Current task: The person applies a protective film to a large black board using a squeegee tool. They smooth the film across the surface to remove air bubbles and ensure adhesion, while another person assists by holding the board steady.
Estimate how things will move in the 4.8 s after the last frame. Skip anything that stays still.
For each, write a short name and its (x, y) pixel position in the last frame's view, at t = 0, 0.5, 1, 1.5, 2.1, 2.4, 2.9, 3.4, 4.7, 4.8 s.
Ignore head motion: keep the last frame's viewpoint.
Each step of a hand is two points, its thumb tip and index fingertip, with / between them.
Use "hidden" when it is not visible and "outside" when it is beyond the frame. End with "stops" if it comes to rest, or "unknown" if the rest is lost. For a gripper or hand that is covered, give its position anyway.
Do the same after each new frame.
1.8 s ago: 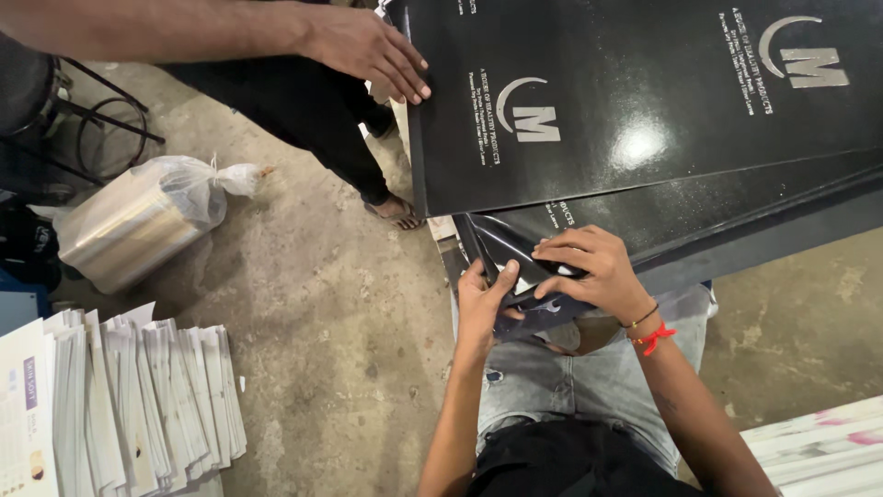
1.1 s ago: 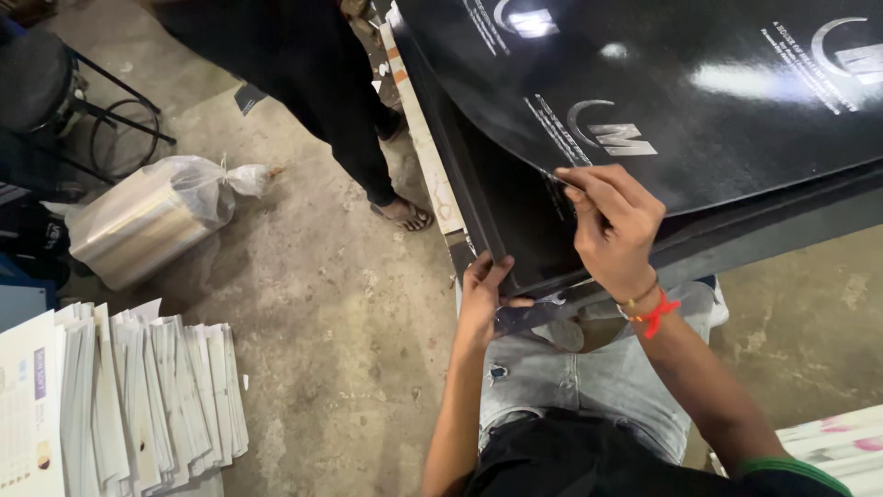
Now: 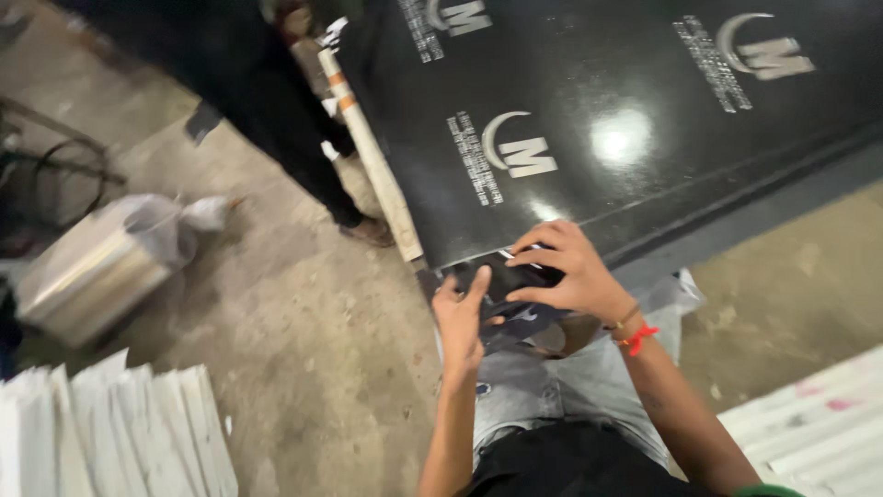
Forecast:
glossy black printed sheet: (517, 269) (510, 268) (587, 219) (620, 81) (610, 76) (620, 81) (611, 75) (560, 38) hidden hidden
glossy black printed sheet: hidden hidden hidden hidden hidden hidden hidden (570, 210) (526, 102) (526, 102)
left hand: (483, 271)/(480, 266) (465, 271)/(466, 273) (412, 274)/(430, 271) (417, 277)/(423, 281) (428, 288)/(424, 278) (454, 275)/(455, 265) (471, 275)/(474, 261) (463, 277)/(462, 269) stops
right hand: (513, 299)/(513, 264) (508, 304)/(504, 268) (487, 282)/(489, 269) (482, 275)/(483, 265) (490, 269)/(491, 260) (502, 243)/(506, 243) (452, 257)/(442, 239) (482, 285)/(479, 256) (459, 281)/(459, 275) (472, 279)/(475, 269)

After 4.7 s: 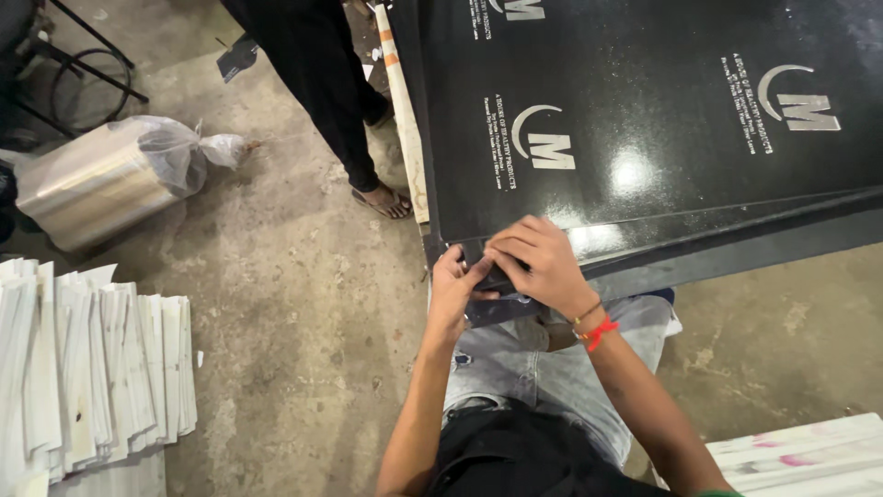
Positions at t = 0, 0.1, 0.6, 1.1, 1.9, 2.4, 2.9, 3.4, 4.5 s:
glossy black printed sheet: (607, 237) (609, 239) (612, 240) (622, 231) (662, 84) (666, 78) (662, 84) (662, 84) hidden
glossy black printed sheet: hidden hidden hidden hidden hidden hidden (618, 238) (619, 238) (665, 117)
left hand: (488, 259)/(485, 247) (489, 258)/(486, 248) (495, 254)/(487, 251) (476, 242)/(487, 257) (492, 260)/(488, 251) (490, 266)/(488, 248) (498, 262)/(488, 258) (498, 261)/(491, 254) (488, 264)/(482, 256)
right hand: (492, 257)/(494, 250) (505, 257)/(511, 249) (511, 282)/(518, 254) (529, 257)/(531, 244) (539, 219)/(544, 223) (466, 234)/(459, 211) (515, 271)/(523, 238) (516, 285)/(522, 251) (566, 194)/(567, 201)

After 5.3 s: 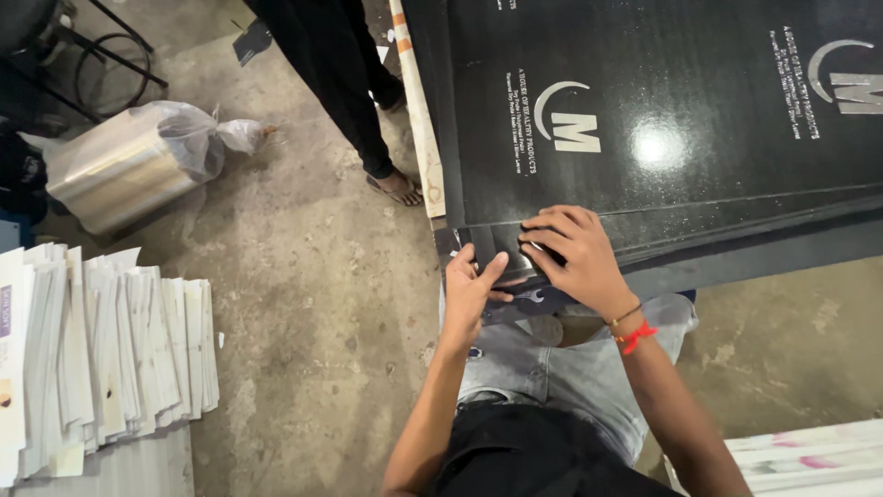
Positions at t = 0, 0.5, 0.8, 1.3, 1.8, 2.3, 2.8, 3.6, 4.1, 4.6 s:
glossy black printed sheet: (635, 228) (640, 217) (646, 208) (683, 176) (707, 72) (697, 63) (691, 65) (691, 65) hidden hidden
glossy black printed sheet: hidden hidden hidden hidden hidden hidden (646, 221) (652, 212) (711, 94) (703, 78)
right hand: (525, 251)/(527, 238) (525, 264)/(531, 232) (528, 261)/(533, 233) (538, 234)/(536, 225) (564, 201)/(564, 197) (499, 240)/(492, 221) (522, 280)/(523, 239) (530, 258)/(524, 232) (528, 252)/(523, 228) (566, 203)/(560, 186)

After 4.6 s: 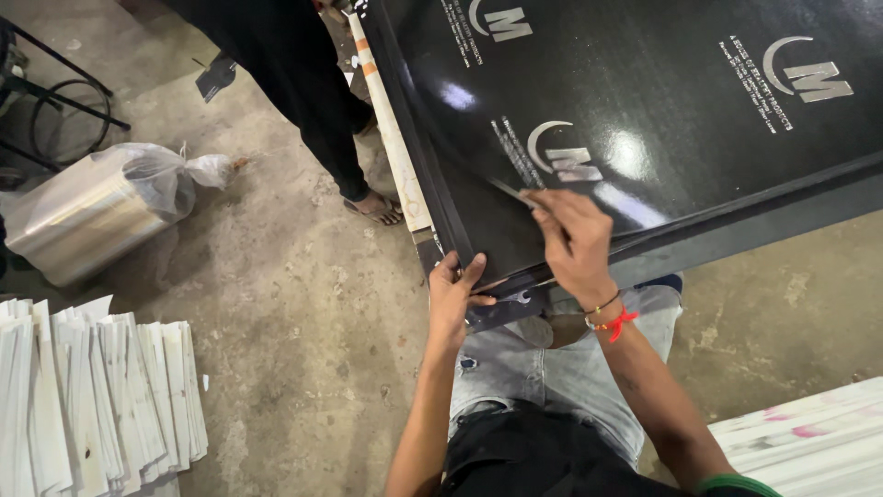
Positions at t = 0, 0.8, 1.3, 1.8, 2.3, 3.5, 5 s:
glossy black printed sheet: (655, 83) (640, 68) (640, 68) (640, 68) hidden hidden hidden
glossy black printed sheet: hidden (603, 230) (607, 216) (627, 186) (648, 72) (629, 84) hidden
glossy black printed sheet: hidden hidden hidden hidden hidden (598, 226) (637, 108)
left hand: (482, 256)/(484, 255) (478, 258)/(481, 258) (479, 252)/(480, 263) (457, 249)/(475, 259) (480, 256)/(476, 262) (482, 257)/(479, 267) (473, 251)/(479, 265)
right hand: (540, 210)/(533, 195) (496, 276)/(496, 244) (496, 281)/(493, 239) (505, 246)/(493, 230) (547, 180)/(546, 183) (500, 286)/(494, 241) (504, 274)/(497, 242)

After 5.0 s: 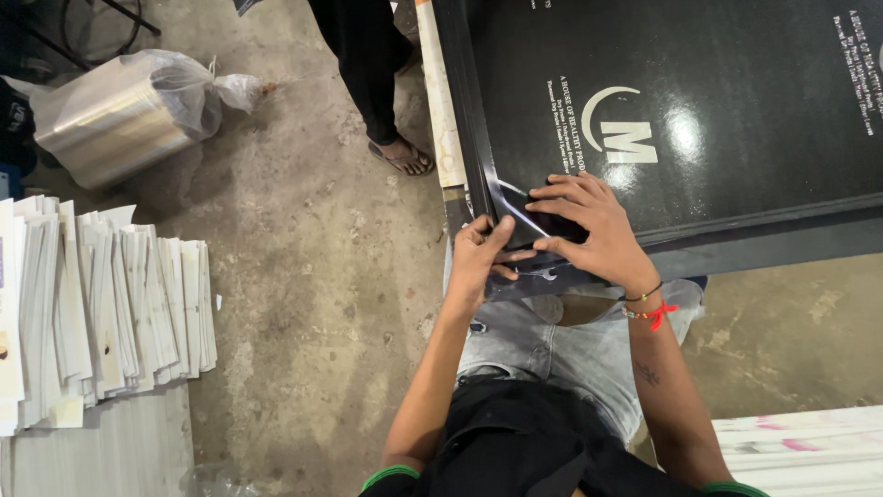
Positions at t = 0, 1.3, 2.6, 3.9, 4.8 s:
glossy black printed sheet: hidden (644, 210) (733, 72) (692, 88) hidden
glossy black printed sheet: hidden hidden hidden (659, 197) (713, 109)
left hand: (506, 217)/(509, 232) (511, 226)/(511, 229) (513, 237)/(477, 213) (489, 217)/(489, 191) (497, 211)/(506, 209)
right hand: (536, 245)/(533, 211) (519, 237)/(518, 201) (590, 143)/(598, 149) (532, 234)/(525, 206) (586, 168)/(590, 166)

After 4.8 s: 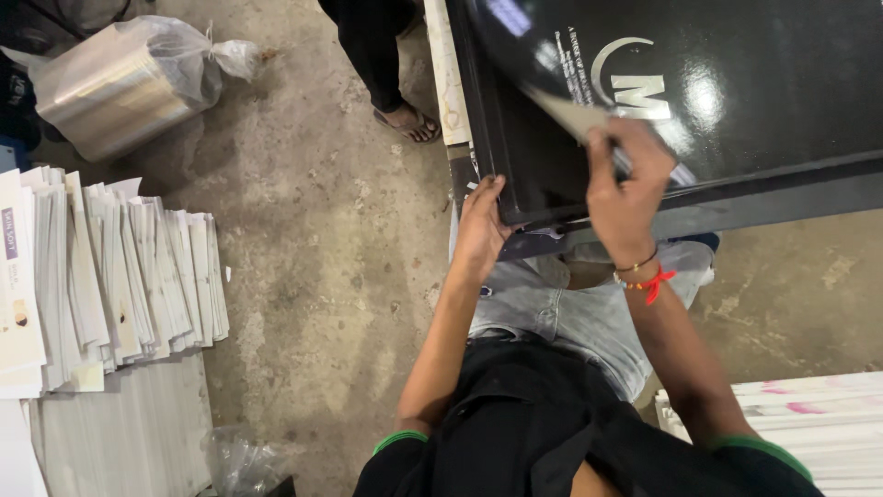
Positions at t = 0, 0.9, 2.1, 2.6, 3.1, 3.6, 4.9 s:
glossy black printed sheet: (731, 62) (698, 61) (668, 58) hidden hidden hidden hidden
glossy black printed sheet: hidden hidden (703, 142) (755, 70) (700, 69) (703, 72) hidden
glossy black printed sheet: hidden hidden hidden hidden (693, 166) (689, 169) (716, 84)
left hand: (499, 179)/(509, 178) (520, 191)/(517, 179) (517, 185)/(518, 192) (523, 180)/(512, 198) (527, 179)/(521, 188) (526, 177)/(526, 183) (514, 186)/(518, 190)
right hand: (593, 130)/(598, 128) (495, 172)/(489, 150) (588, 178)/(595, 174) (644, 104)/(651, 97) (545, 173)/(534, 154) (566, 216)/(568, 174) (582, 182)/(576, 167)

